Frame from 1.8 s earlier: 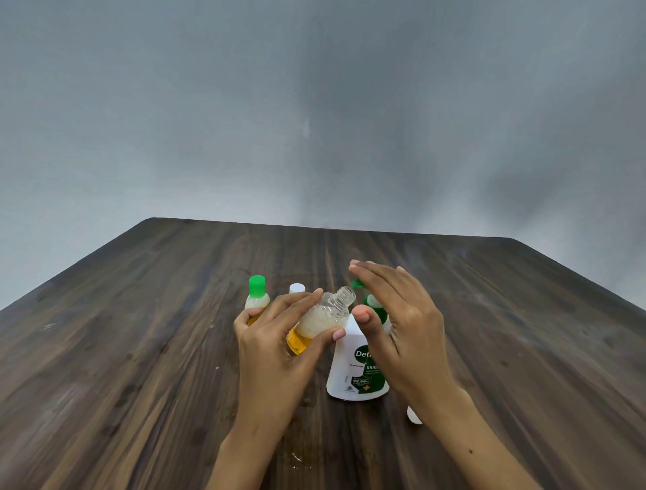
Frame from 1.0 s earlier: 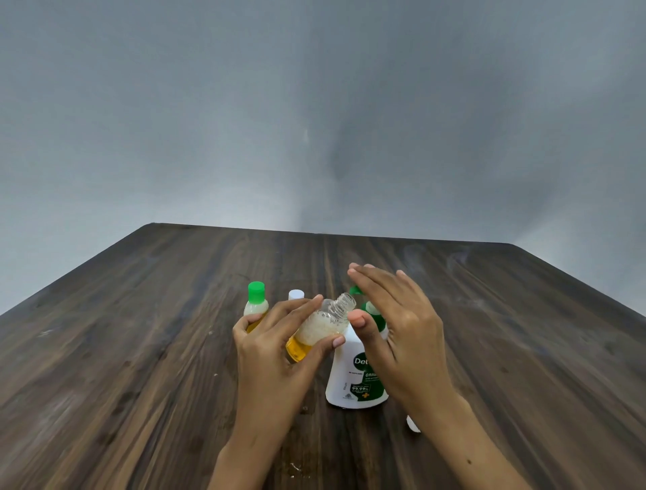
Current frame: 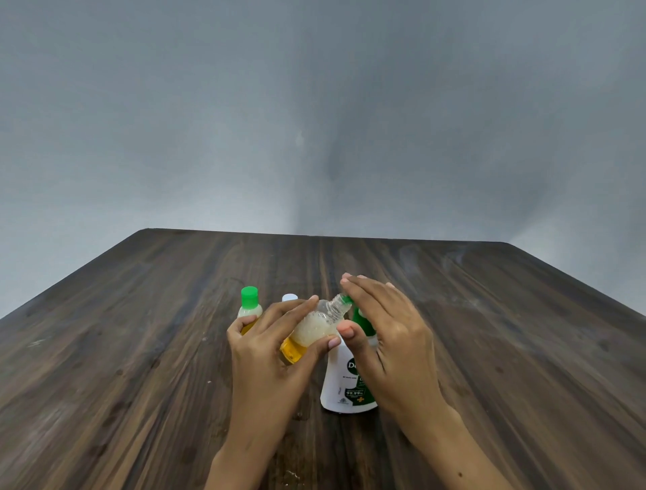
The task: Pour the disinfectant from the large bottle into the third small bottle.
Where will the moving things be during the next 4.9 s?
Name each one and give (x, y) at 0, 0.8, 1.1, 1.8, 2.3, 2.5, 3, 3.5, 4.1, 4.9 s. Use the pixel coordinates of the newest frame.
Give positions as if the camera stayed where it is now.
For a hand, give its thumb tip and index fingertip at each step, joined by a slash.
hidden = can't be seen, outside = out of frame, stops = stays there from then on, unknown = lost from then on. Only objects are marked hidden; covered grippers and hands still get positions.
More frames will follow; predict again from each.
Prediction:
right hand: (342, 307)/(343, 277) (355, 323)/(350, 262) (351, 316)/(344, 272) (345, 305)/(347, 282) stops

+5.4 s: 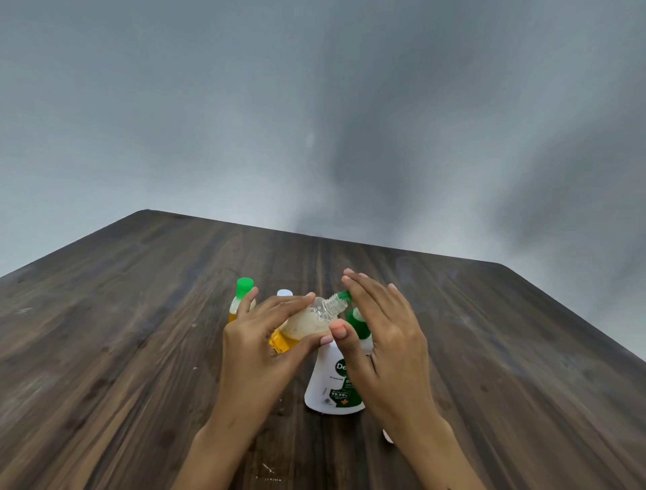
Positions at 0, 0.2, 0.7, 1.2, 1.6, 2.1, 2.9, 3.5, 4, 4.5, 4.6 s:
small clear uncapped bottle: (305, 322) (305, 323) (302, 324) (303, 325) (302, 326) (303, 327) (304, 325) (297, 334) (311, 326) stops
left hand: (334, 324)/(319, 291) (332, 324)/(319, 294) (329, 328)/(318, 294) (330, 330)/(318, 297) (327, 331)/(316, 299) (333, 334)/(316, 300) (327, 332)/(316, 301) (326, 347)/(307, 312) (342, 335)/(323, 295) (339, 334)/(322, 297) (335, 334)/(322, 296)

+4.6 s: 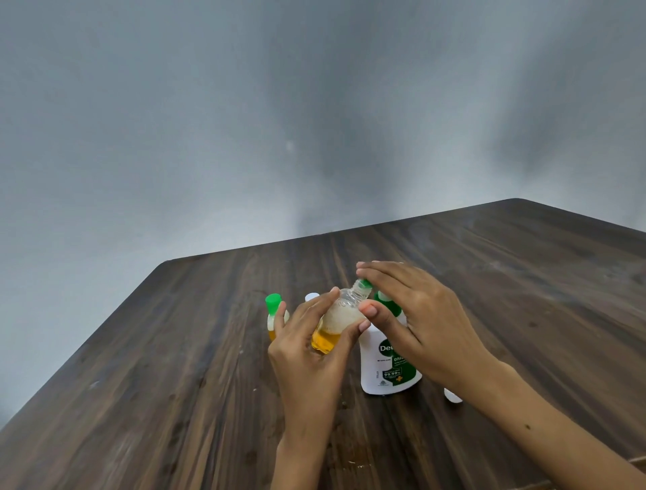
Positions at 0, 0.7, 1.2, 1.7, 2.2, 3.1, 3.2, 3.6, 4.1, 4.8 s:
right hand: (360, 295)/(357, 269) (372, 285)/(354, 262) (366, 300)/(356, 272) (370, 288)/(353, 265) (366, 293)/(356, 267) (361, 289)/(355, 268) (360, 290)/(353, 266) (354, 295)/(354, 272) stops

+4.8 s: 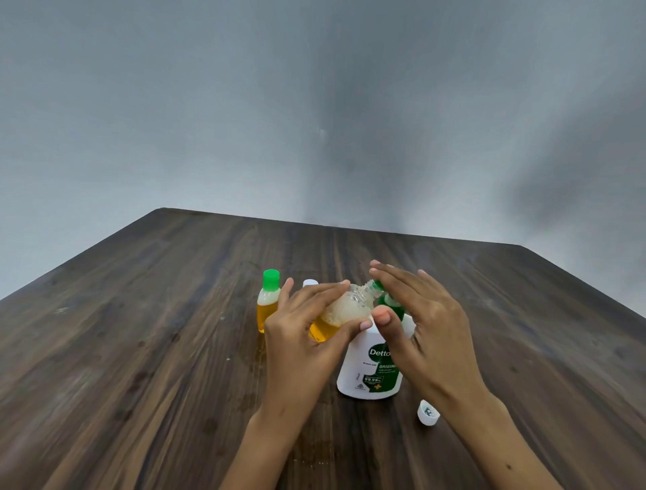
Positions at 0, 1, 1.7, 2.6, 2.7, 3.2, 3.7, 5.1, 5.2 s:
left hand: (369, 314)/(352, 281) (367, 315)/(350, 285) (370, 313)/(351, 284) (363, 319)/(343, 286) (358, 319)/(337, 285) (365, 320)/(348, 281) (366, 320)/(348, 280) (371, 312)/(356, 278) (372, 315)/(355, 278)
right hand: (375, 293)/(367, 268) (369, 294)/(366, 272) (370, 294)/(366, 271) (398, 283)/(368, 260) (413, 278)/(373, 257) (396, 288)/(369, 260) (380, 293)/(366, 271) stops

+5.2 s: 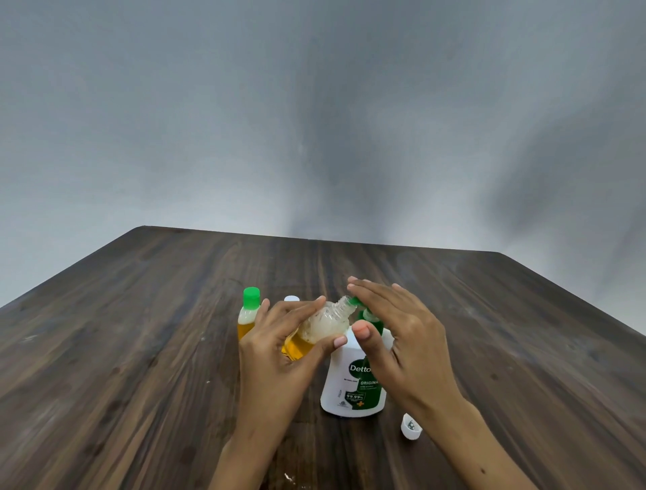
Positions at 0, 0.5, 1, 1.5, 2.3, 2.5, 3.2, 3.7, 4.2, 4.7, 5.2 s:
left hand: (348, 333)/(332, 296) (348, 329)/(330, 292) (344, 329)/(328, 295) (341, 337)/(321, 297) (346, 337)/(328, 297) (344, 338)/(326, 300) (339, 339)/(318, 300) (343, 339)/(324, 299) stops

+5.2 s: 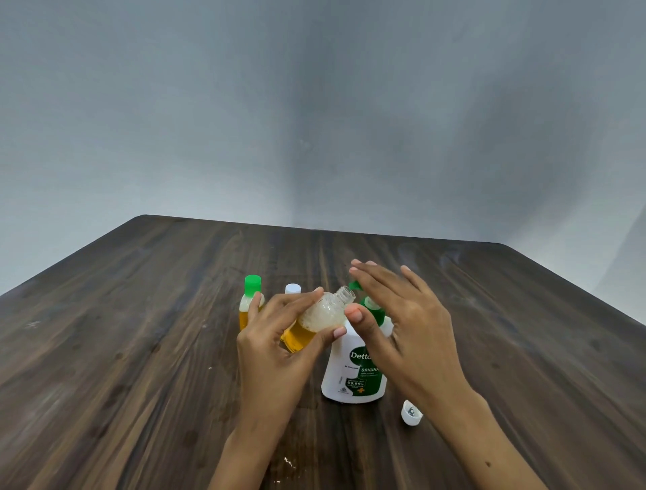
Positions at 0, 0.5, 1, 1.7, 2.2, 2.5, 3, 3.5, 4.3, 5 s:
right hand: (352, 292)/(348, 268) (347, 298)/(346, 277) (350, 298)/(347, 274) (351, 296)/(347, 276) (357, 288)/(350, 268) (357, 292)/(351, 274) (368, 289)/(351, 270) (370, 294)/(351, 278) (371, 295)/(352, 279) (369, 290)/(351, 275)

